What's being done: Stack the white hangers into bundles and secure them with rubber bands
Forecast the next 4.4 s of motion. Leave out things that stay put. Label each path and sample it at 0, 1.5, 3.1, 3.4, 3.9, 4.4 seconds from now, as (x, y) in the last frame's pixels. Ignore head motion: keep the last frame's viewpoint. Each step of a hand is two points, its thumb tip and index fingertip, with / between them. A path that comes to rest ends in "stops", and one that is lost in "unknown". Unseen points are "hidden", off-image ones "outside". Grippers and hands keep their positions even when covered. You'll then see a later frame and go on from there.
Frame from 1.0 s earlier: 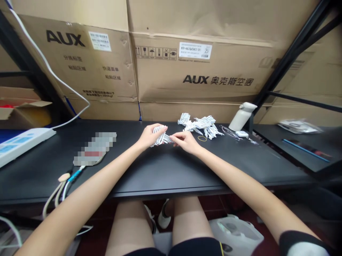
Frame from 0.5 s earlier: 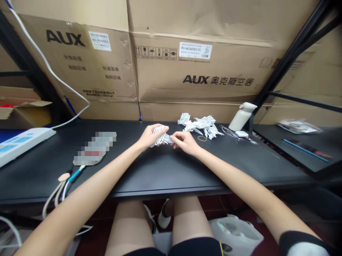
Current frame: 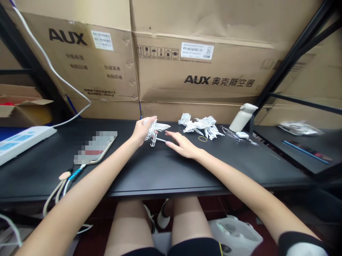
bundle of small white hangers: (155, 130) (162, 136) stops
left hand: (157, 118)/(157, 122) (167, 127)/(165, 130) unknown
right hand: (168, 143)/(164, 133) (177, 132)/(176, 132) (173, 137)/(174, 135) stops

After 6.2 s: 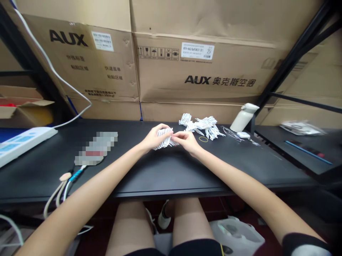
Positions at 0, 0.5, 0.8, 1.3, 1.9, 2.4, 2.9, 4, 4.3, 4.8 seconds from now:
bundle of small white hangers: (165, 139) (166, 140) (165, 140) (165, 139) (154, 131) (156, 132) (161, 139) stops
left hand: (173, 133)/(171, 131) (174, 133)/(174, 131) (174, 133)/(173, 131) (175, 135)/(173, 131) (158, 121)/(156, 121) (160, 122)/(159, 122) (169, 131)/(168, 131) (170, 131)/(167, 129) (169, 131)/(167, 128) (171, 132)/(169, 130)
right hand: (171, 138)/(171, 139) (170, 140)/(170, 142) (169, 140)/(171, 145) (168, 143)/(171, 151) (164, 159)/(159, 144) (165, 155)/(163, 138) (181, 139)/(179, 139) (176, 137)/(174, 138) (176, 136)/(175, 137) (176, 139)/(174, 140)

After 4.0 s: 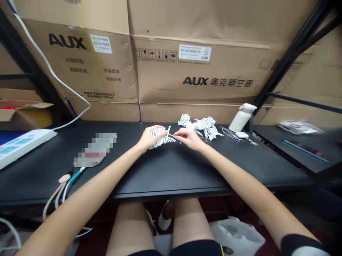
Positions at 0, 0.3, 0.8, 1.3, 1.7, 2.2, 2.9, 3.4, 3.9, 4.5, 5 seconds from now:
left hand: (168, 132)/(166, 130) (168, 131)/(166, 129) (169, 133)/(168, 131) (169, 131)/(167, 130) (169, 134)/(169, 132) (169, 135)/(168, 132) (171, 138)/(169, 134) (171, 139)/(170, 134) (173, 140)/(172, 135) (173, 142)/(172, 136) (171, 136)/(169, 133)
right hand: (174, 137)/(173, 138) (175, 137)/(173, 138) (174, 140)/(173, 140) (173, 141)/(172, 142) (175, 143)/(173, 143) (173, 143)/(171, 141) (170, 142)/(169, 143) (169, 143)/(169, 146) (169, 145)/(169, 151) (168, 148)/(168, 151) (167, 146)/(169, 142)

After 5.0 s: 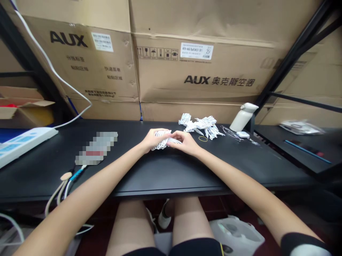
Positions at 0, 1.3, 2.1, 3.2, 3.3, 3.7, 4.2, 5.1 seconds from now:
left hand: (172, 135)/(170, 132) (173, 137)/(171, 132) (171, 132)/(170, 132) (168, 129)/(171, 133) (169, 130)/(171, 133) (170, 130)/(171, 132) (172, 135)/(170, 135) (170, 132)/(168, 134)
right hand: (168, 145)/(170, 141) (168, 146)/(171, 139) (168, 142)/(169, 139) (171, 138)/(171, 136) (171, 138)/(172, 137) (169, 139)/(170, 137) (169, 141)/(170, 140) (200, 137)/(200, 140)

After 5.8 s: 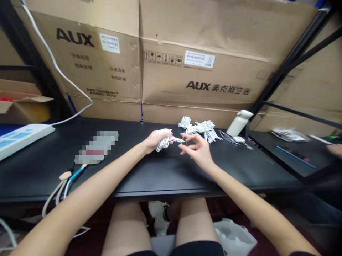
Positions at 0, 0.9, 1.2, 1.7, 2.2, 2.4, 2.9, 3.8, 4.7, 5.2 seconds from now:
bundle of small white hangers: (165, 140) (160, 135) (159, 134) (161, 136) (162, 137) (162, 138) (160, 134) (169, 143) (173, 147) (174, 145)
yellow rubber band: (186, 142) (168, 139) (168, 136) (169, 139) (168, 140) (168, 140) (169, 140) (178, 138) hidden hidden
left hand: (173, 134)/(174, 135) (165, 127)/(164, 128) (163, 125)/(163, 126) (166, 128)/(164, 130) (167, 128)/(166, 131) (167, 129)/(166, 130) (164, 125)/(164, 125) (178, 141)/(177, 140) (179, 152)/(178, 140) (178, 155)/(174, 140)
right hand: (181, 147)/(187, 143) (170, 142)/(171, 143) (170, 144)/(169, 140) (172, 143)/(169, 145) (170, 142)/(171, 143) (171, 140)/(172, 141) (174, 138)/(174, 139) (181, 133)/(180, 132) (174, 142)/(173, 138) (167, 144)/(168, 143)

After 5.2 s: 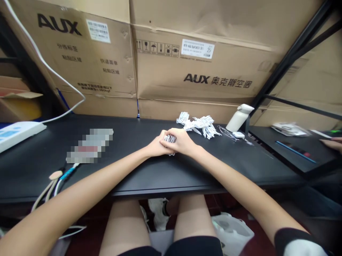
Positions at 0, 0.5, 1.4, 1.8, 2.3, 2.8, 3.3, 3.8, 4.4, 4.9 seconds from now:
right hand: (162, 141)/(165, 139) (163, 139)/(162, 135) (166, 143)/(167, 141) (178, 128)/(180, 130) (174, 140)/(174, 141) (175, 140)/(176, 141) (174, 136)/(175, 135) (174, 138)/(173, 135) (174, 141)/(173, 141) (175, 137)/(175, 139)

